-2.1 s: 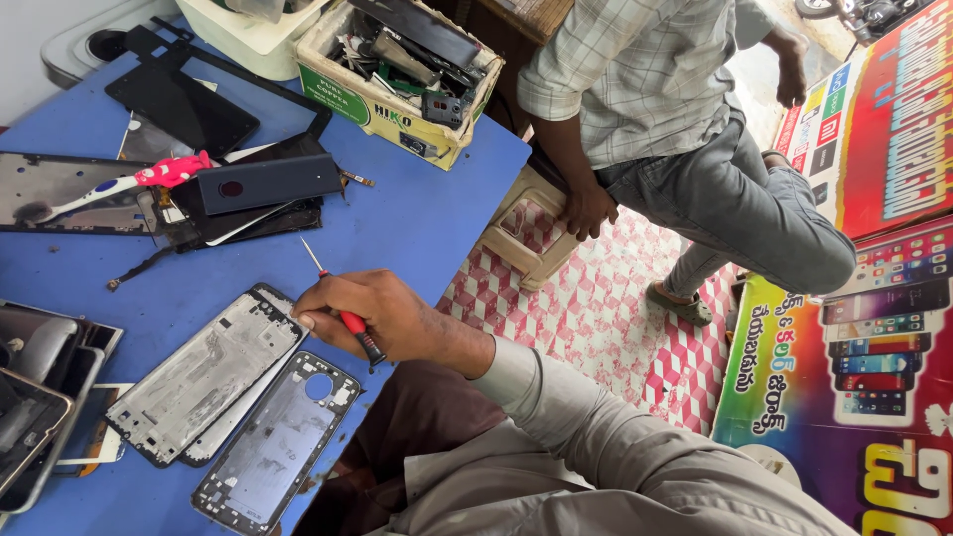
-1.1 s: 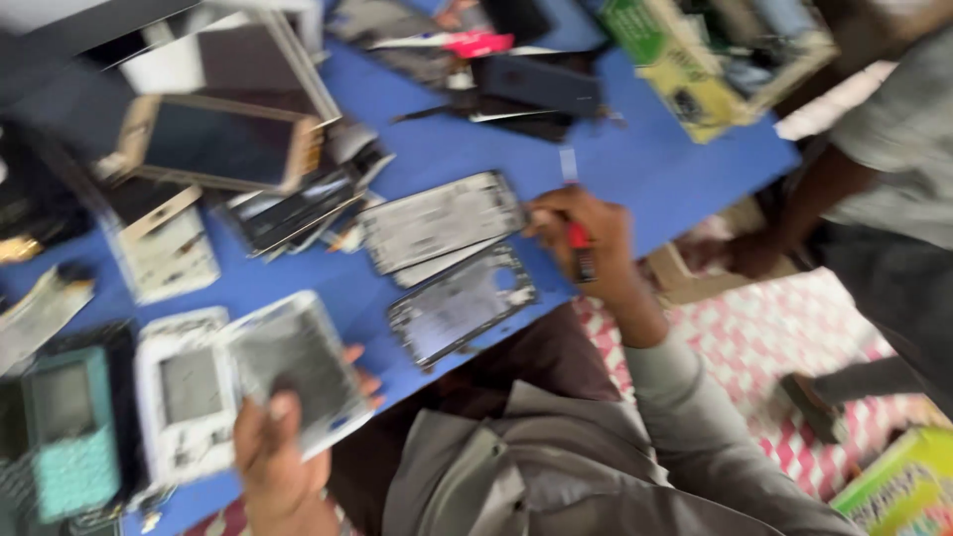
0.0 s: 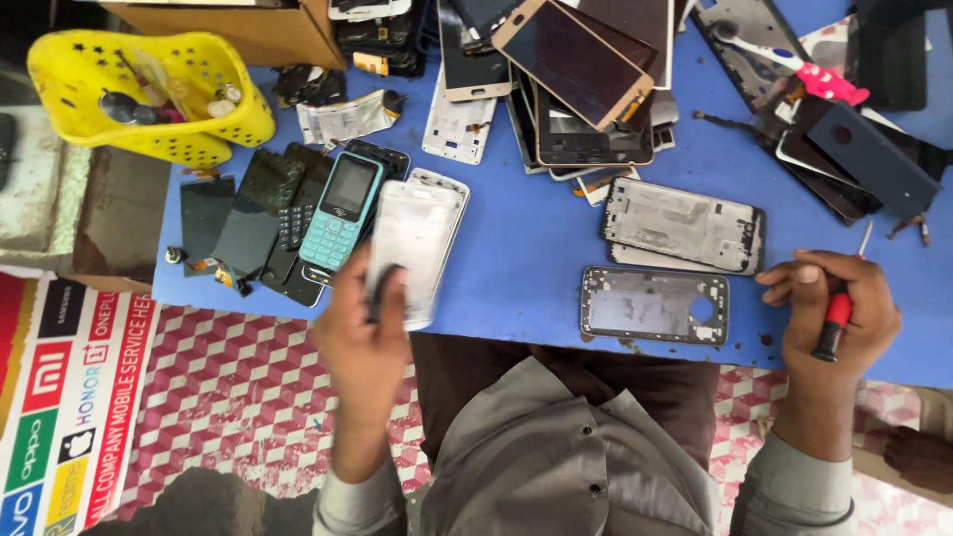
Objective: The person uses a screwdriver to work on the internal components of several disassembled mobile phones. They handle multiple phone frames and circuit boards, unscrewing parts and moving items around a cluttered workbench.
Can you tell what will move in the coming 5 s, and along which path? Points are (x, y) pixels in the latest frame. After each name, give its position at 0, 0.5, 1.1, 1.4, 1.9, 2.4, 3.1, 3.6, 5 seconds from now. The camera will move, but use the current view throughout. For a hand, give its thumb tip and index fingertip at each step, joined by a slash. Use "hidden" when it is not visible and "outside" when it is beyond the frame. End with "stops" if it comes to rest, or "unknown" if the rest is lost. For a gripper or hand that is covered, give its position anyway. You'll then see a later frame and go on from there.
red and black screwdriver: (843, 298) (847, 298) (841, 296) (857, 295) (913, 144) (846, 114) (827, 116) stops
white phone frame with silver plate: (410, 253) (240, 220) (266, 216) stops
left hand: (397, 272)/(381, 249) (207, 230)/(200, 217) (237, 226)/(227, 219) (246, 223)/(234, 217) (241, 234)/(218, 223) (168, 43)/(169, 17) outside outside outside
right hand: (806, 260)/(802, 270) (810, 260)/(803, 275) (809, 256)/(802, 269) (825, 253)/(818, 264) (862, 113)/(866, 112) (809, 76)/(807, 92) (792, 94)/(792, 98) stops

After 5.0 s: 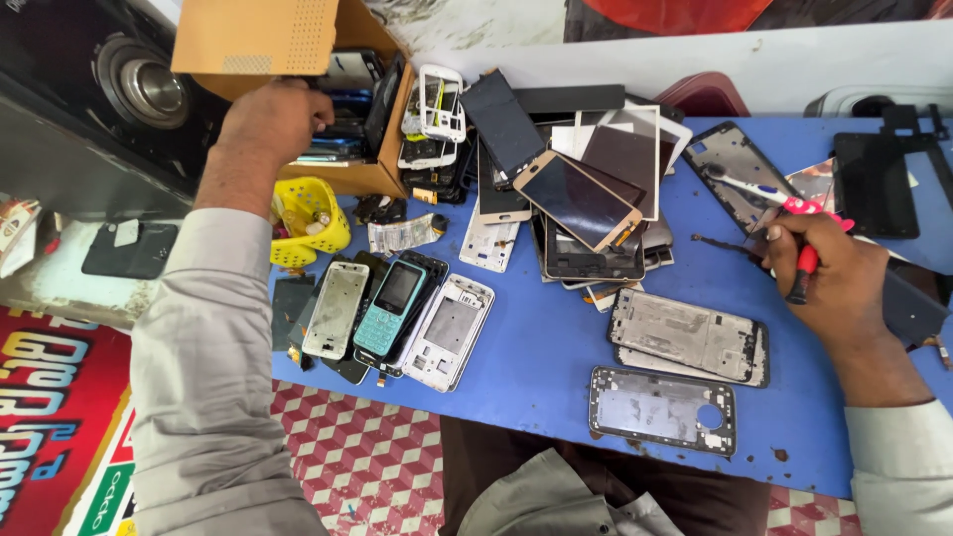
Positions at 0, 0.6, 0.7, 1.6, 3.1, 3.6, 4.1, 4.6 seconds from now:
left hand: (313, 126)/(324, 121) (334, 70)/(324, 56) (333, 74)/(324, 69) (315, 83)/(315, 83) (325, 92)/(323, 79) (325, 97)/(336, 74) (322, 107)/(333, 98) (331, 113)/(329, 92)

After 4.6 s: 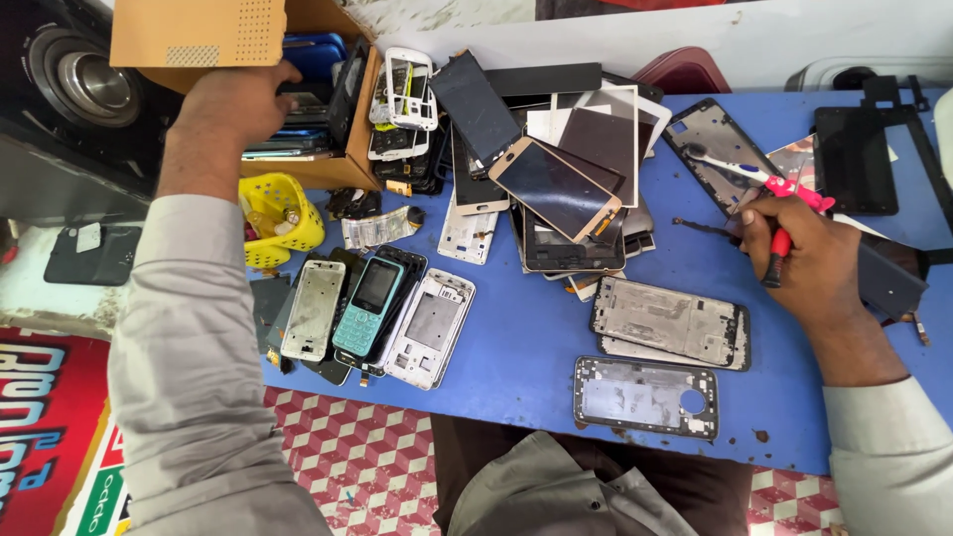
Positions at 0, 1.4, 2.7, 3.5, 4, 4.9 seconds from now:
red and black screwdriver: (783, 235) (778, 241) (785, 239) (787, 240) (773, 343) (668, 496)
dark grey phone midframe with black pads: hidden (304, 67) (419, 285) (435, 308) (561, 398) (568, 472)
left hand: (294, 102)/(290, 79) (264, 57)/(265, 57) (400, 342)/(383, 340) (418, 360)/(413, 390) (520, 437)/(498, 480) (543, 499)/(528, 468)
right hand: (747, 210)/(749, 216) (743, 216)/(748, 220) (748, 214)/(751, 221) (750, 215)/(756, 220) (702, 347)/(725, 304) (606, 493)/(629, 464)

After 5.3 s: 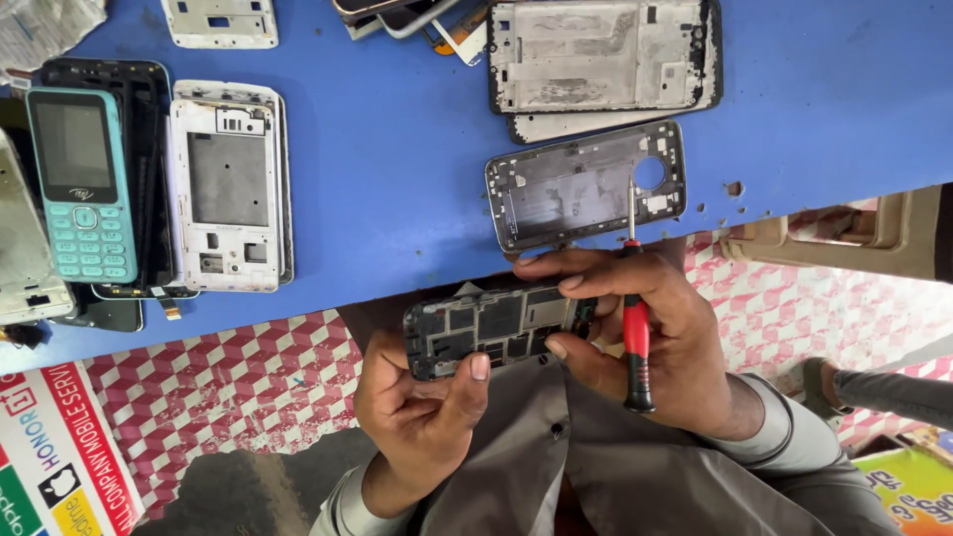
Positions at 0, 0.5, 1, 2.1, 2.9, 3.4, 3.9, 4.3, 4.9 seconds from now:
red and black screwdriver: (634, 305) (635, 292) (639, 298) (614, 274) (608, 219) (554, 265) (551, 270) (554, 274) (562, 262)
dark grey phone midframe with black pads: (500, 326) (470, 306) (452, 293) (463, 271) (393, 182) (408, 186) (410, 194) (412, 203) (412, 205)
left hand: (474, 363)/(440, 362) (452, 344)/(431, 340) (435, 331)/(419, 304) (457, 323)/(437, 282) (387, 190)/(406, 146) (406, 199)/(428, 147) (416, 208)/(435, 157) (423, 216)/(438, 172) (420, 214)/(445, 183)
right hand: (553, 347)/(575, 290) (559, 319)/(583, 268) (563, 284)/(577, 262) (526, 306)/(549, 244) (569, 264)/(553, 202) (503, 250)/(511, 227) (491, 233)/(498, 227) (505, 232)/(509, 233) (509, 221)/(515, 220)

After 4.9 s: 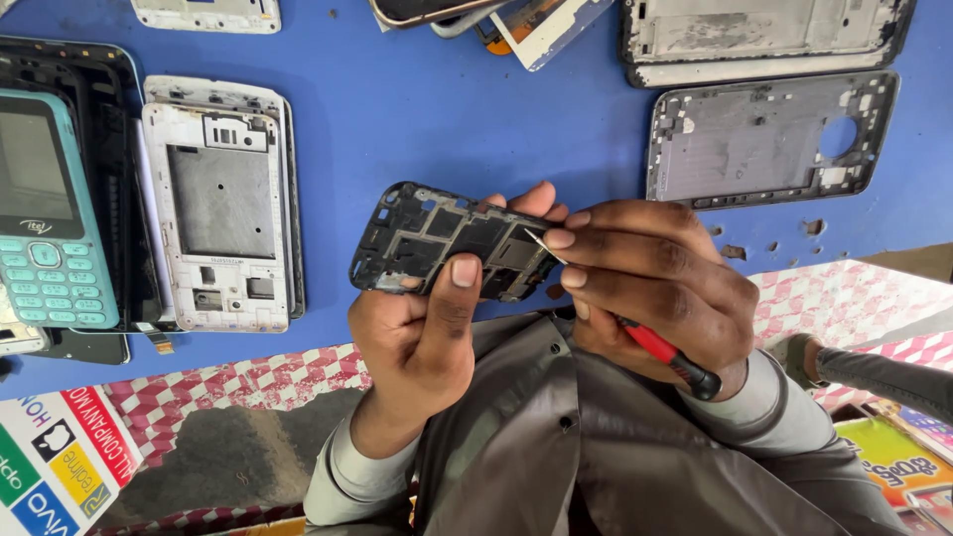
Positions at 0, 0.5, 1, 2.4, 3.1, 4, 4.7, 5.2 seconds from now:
red and black screwdriver: (630, 323) (637, 332) (630, 333) (662, 345) (666, 335) (637, 350) (647, 337) (672, 323)
dark grey phone midframe with black pads: (454, 244) (467, 241) (472, 242) (444, 221) (440, 218) (438, 222) (449, 238) (438, 212)
left hand: (465, 258)/(494, 217) (460, 256)/(490, 198) (471, 268)/(503, 189) (424, 242)/(445, 159) (424, 242)/(442, 164) (431, 246)/(444, 173) (447, 259)/(455, 186) (426, 238)/(436, 164)
right hand: (563, 260)/(579, 273) (573, 289)/(594, 292) (558, 286)/(579, 290) (603, 345)/(592, 309) (612, 317)/(604, 292) (583, 313)/(592, 288) (584, 282)/(599, 280) (607, 313)/(606, 285)

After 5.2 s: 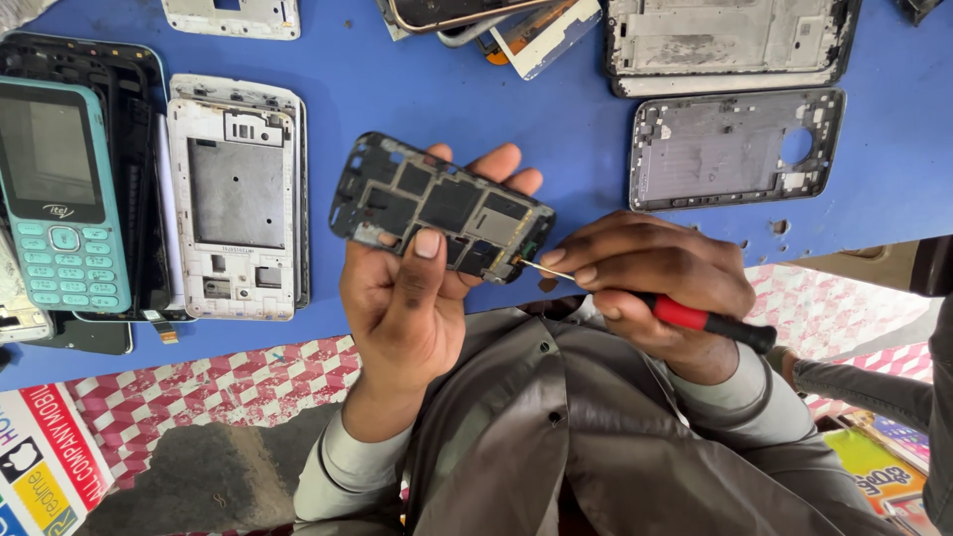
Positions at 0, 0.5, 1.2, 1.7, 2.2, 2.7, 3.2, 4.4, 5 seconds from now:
red and black screwdriver: (655, 305) (638, 318) (623, 335) (601, 342) (606, 338) (617, 320) (625, 314) (622, 321) (598, 337)
dark grey phone midframe with black pads: (441, 207) (439, 216) (441, 227) (425, 204) (411, 238) (411, 236) (418, 240) (412, 235) (415, 233)
left hand: (430, 229)/(440, 164) (437, 241)/(438, 174) (440, 248)/(445, 183) (415, 229)/(416, 161) (448, 234)/(418, 175) (455, 222)/(418, 179) (468, 230)/(431, 190) (457, 225)/(430, 185) (457, 222)/(433, 180)
right hand: (597, 297)/(595, 275) (574, 295)/(584, 275) (554, 310)/(573, 277) (533, 367)/(554, 289) (531, 338)/(555, 286) (541, 286)/(567, 269) (549, 280)/(574, 267) (540, 296)/(568, 274) (523, 298)/(549, 285)

